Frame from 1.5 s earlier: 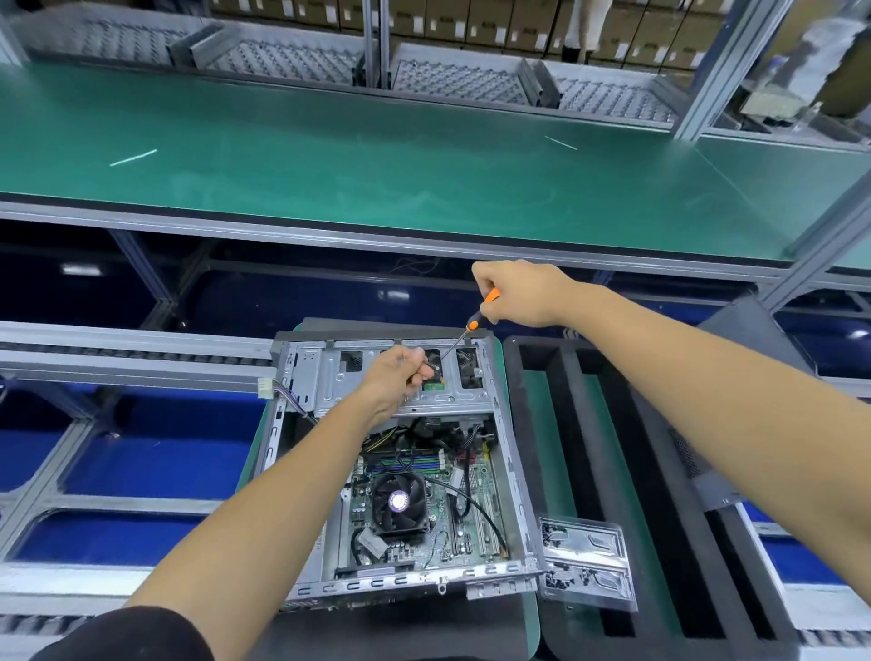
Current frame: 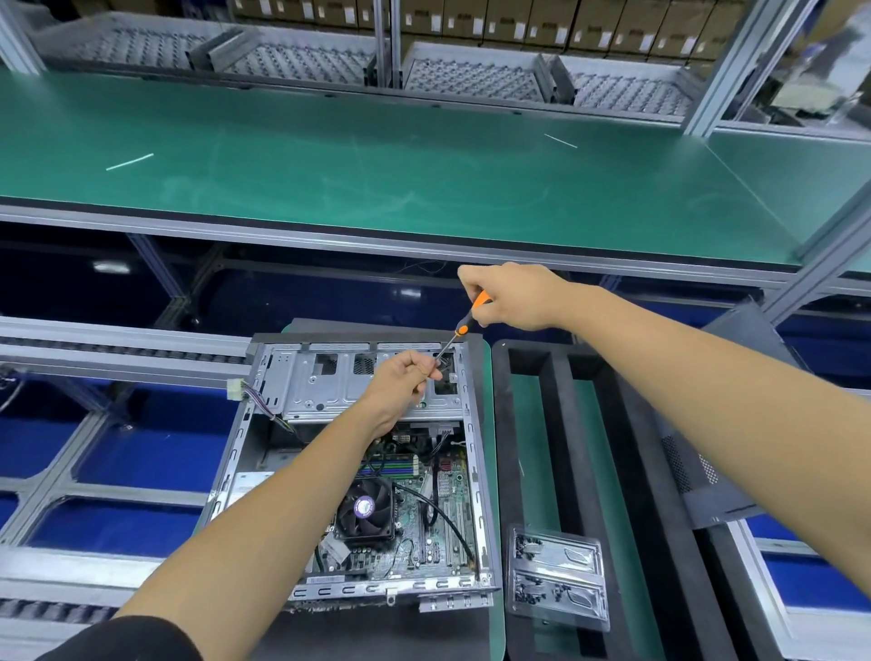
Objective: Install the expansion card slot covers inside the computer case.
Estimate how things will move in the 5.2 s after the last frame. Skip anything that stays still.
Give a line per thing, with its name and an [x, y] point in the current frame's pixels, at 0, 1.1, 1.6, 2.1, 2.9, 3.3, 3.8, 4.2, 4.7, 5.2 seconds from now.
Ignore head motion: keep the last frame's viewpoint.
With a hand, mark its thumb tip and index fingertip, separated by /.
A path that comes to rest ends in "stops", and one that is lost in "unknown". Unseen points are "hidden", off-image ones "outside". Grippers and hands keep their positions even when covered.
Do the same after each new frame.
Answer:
left hand: [430, 360]/[432, 368] [454, 368]/[449, 364] [449, 377]/[449, 372] [454, 377]/[452, 373] [464, 369]/[457, 363] [460, 365]/[450, 363] [460, 366]/[446, 361] [468, 357]/[461, 347] [465, 352]/[461, 346] [470, 352]/[463, 334]
right hand: [480, 318]/[484, 303] [481, 310]/[481, 298] [465, 318]/[462, 312] [458, 323]/[459, 316] [461, 324]/[469, 321] [468, 329]/[462, 323] [470, 323]/[463, 321] [471, 328]/[452, 322] [464, 324]/[449, 326] [461, 318]/[451, 319]

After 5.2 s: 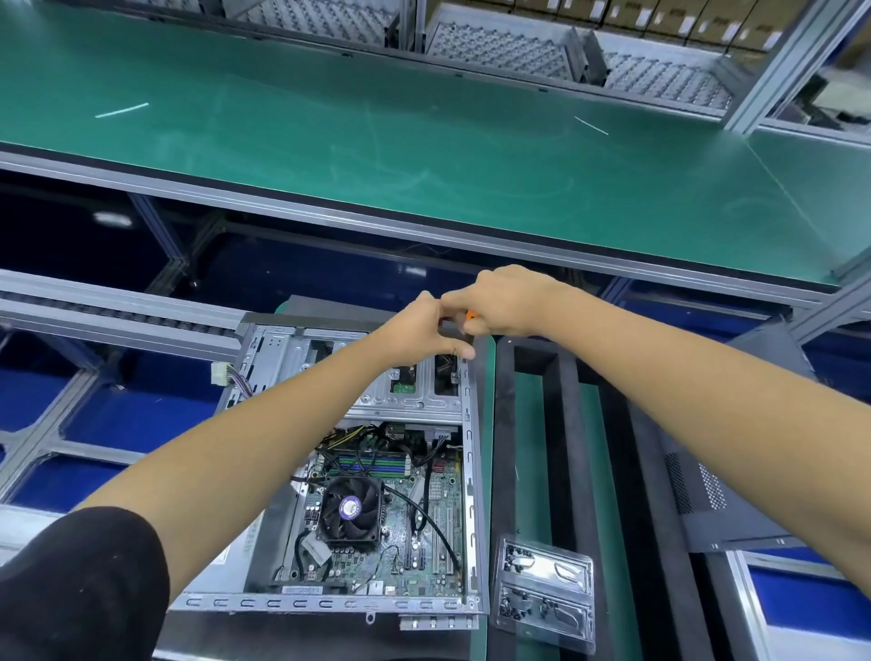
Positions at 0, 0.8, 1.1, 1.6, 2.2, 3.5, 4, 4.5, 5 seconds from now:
orange and black screwdriver: [470, 318] [471, 326] [466, 319] [456, 326] [463, 337] [468, 327] [468, 320] [472, 328] [468, 362]
left hand: [477, 354]/[471, 334] [475, 353]/[462, 344] [479, 353]/[472, 336] [481, 353]/[470, 332] [453, 348]/[457, 336] [452, 375]/[445, 366] [445, 363]/[441, 353] [450, 370]/[449, 355] [451, 407]/[455, 387]
right hand: [470, 318]/[460, 318] [471, 324]/[465, 312] [471, 321]/[466, 321] [470, 322]/[456, 326] [472, 322]/[454, 324] [490, 306]/[486, 297] [493, 299]/[490, 290] [496, 309]/[492, 298] [481, 336]/[475, 329]

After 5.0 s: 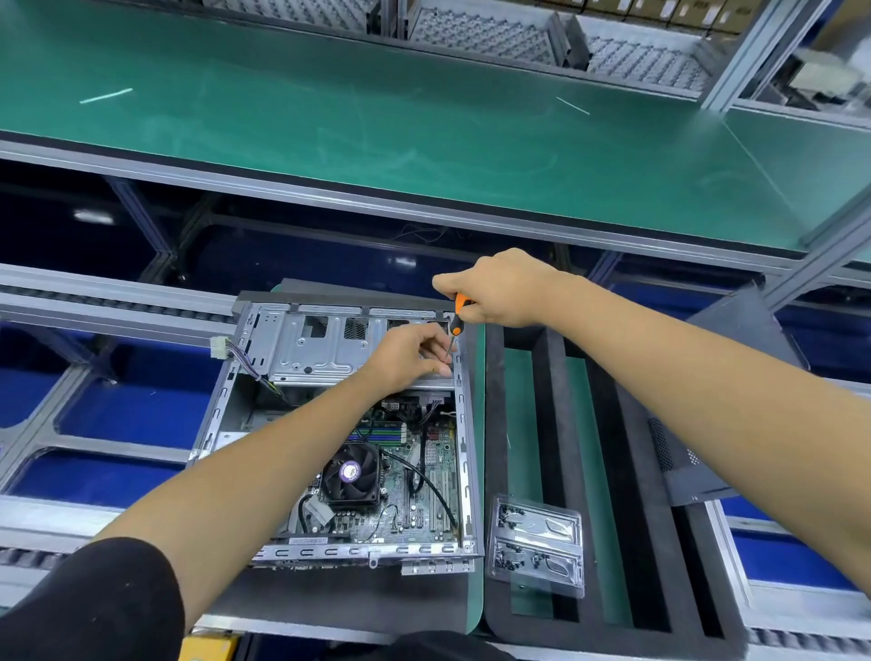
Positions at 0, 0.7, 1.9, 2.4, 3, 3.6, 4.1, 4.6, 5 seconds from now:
left hand: [443, 374]/[447, 355] [445, 374]/[445, 359] [449, 368]/[443, 365] [457, 366]/[446, 361] [452, 360]/[448, 357] [453, 355]/[458, 352] [461, 353]/[448, 345] [460, 346]/[455, 337] [465, 342]/[460, 335]
right hand: [469, 302]/[463, 294] [467, 311]/[456, 305] [448, 311]/[459, 308] [455, 314]/[452, 312] [461, 316]/[453, 309] [460, 313]/[449, 308] [452, 317]/[447, 306] [463, 316]/[451, 308] [464, 320]/[450, 306]

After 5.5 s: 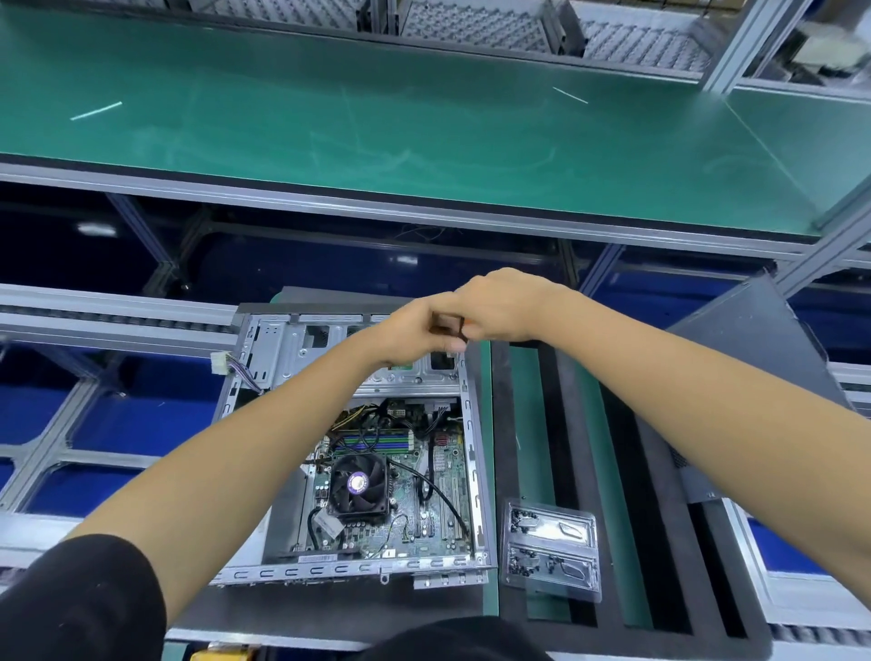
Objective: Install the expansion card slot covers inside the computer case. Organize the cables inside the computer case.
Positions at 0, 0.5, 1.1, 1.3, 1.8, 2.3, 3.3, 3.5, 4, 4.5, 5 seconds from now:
orange and black screwdriver: [463, 330] [456, 317] [468, 318] [465, 319] [476, 349] [510, 474] [496, 504] [496, 505] hidden hidden hidden
multicolored power cable with white connector: [242, 372] [242, 372] [242, 372] [242, 372] [242, 372] [242, 372] [242, 372] [242, 372] [242, 372] [251, 375] [262, 390]
left hand: [464, 355]/[462, 333] [478, 360]/[468, 331] [476, 358]/[471, 332] [468, 359]/[470, 333] [468, 360]/[482, 328] [512, 466]/[508, 468] [498, 491]/[486, 498] [516, 486]/[512, 475] [318, 388]/[298, 374] [249, 384]/[236, 361] [263, 367]/[270, 373]
right hand: [467, 320]/[451, 314] [457, 315]/[460, 310] [470, 319]/[459, 321] [462, 323]/[455, 325] [466, 353]/[471, 335] [543, 546]/[549, 517] [544, 555]/[538, 530] [540, 506]/[547, 492] [397, 407]/[398, 385] [396, 417]/[396, 385] [324, 446]/[323, 422]

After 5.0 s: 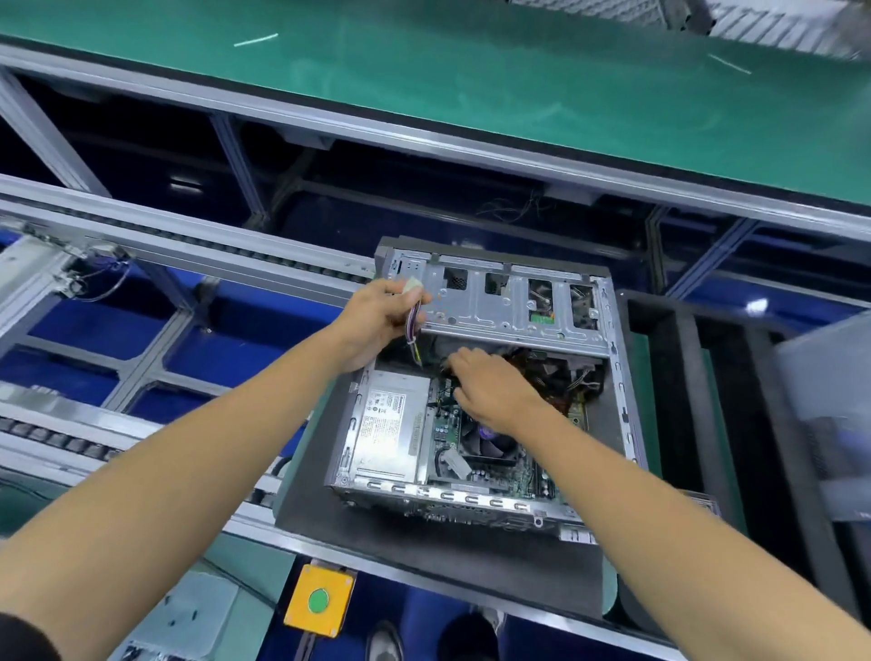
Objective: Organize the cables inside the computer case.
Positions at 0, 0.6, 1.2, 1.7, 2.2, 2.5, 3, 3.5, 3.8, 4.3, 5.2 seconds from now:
multicolored power cable with white connector: [411, 319] [443, 336] [426, 367] [443, 350] [476, 381] [484, 379] [455, 354] [455, 347] [453, 348] [454, 343] [476, 357]
black drive cable: hidden hidden hidden [506, 354] [476, 338] [508, 324] [520, 345] [551, 338] [558, 325] [556, 315] [564, 348]
left hand: [420, 294]/[426, 300] [462, 342]/[440, 354] [453, 297]/[445, 349] [454, 402]/[462, 375] [479, 427]/[475, 411] [478, 408]/[471, 364] [460, 358]/[447, 377] [458, 355]/[447, 367] [453, 386]/[466, 379] [460, 369]/[455, 369] [482, 387]/[467, 385]
right hand: [456, 387]/[453, 364] [450, 396]/[460, 388] [477, 398]/[473, 384] [484, 381]/[493, 385] [510, 338]/[498, 360] [547, 329]/[529, 351] [560, 346]/[545, 331] [598, 331]/[585, 329] [621, 311]/[610, 294] [616, 322]/[608, 289] [597, 332]/[623, 339]

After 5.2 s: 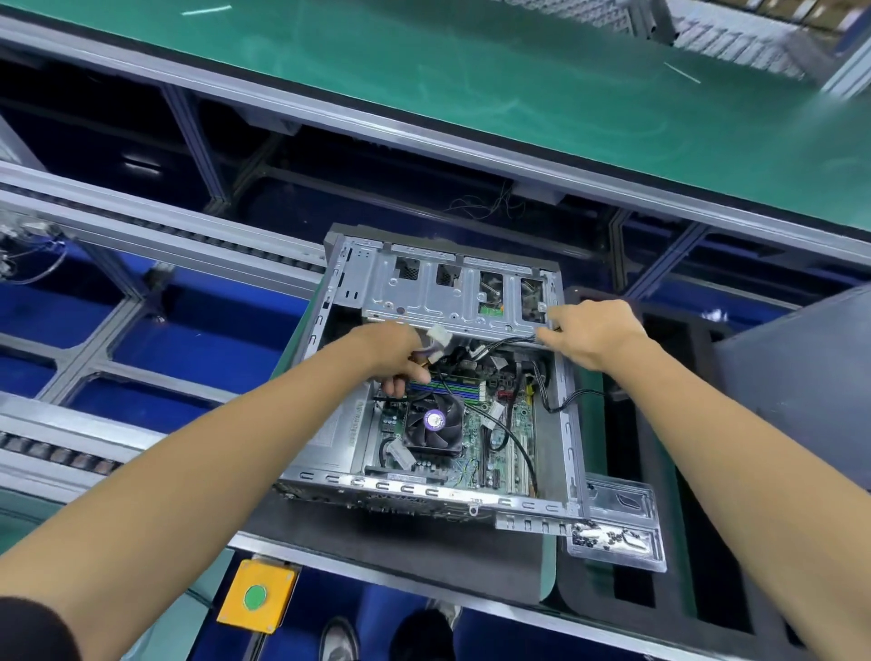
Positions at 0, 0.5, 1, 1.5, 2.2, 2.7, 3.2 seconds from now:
black drive cable: [512, 341] [499, 334] [466, 348] [465, 356] stops
left hand: [429, 378]/[414, 377] [383, 365]/[392, 358] [406, 350]/[407, 354] [421, 363]/[425, 357] [436, 346]/[427, 340] [434, 331]/[430, 325] [447, 336]/[450, 342]
right hand: [542, 325]/[568, 333] [536, 313]/[526, 306] [522, 343]/[477, 332] [500, 391]/[509, 389] [491, 379]/[505, 383] [488, 379]/[503, 383] [479, 404]/[498, 412]

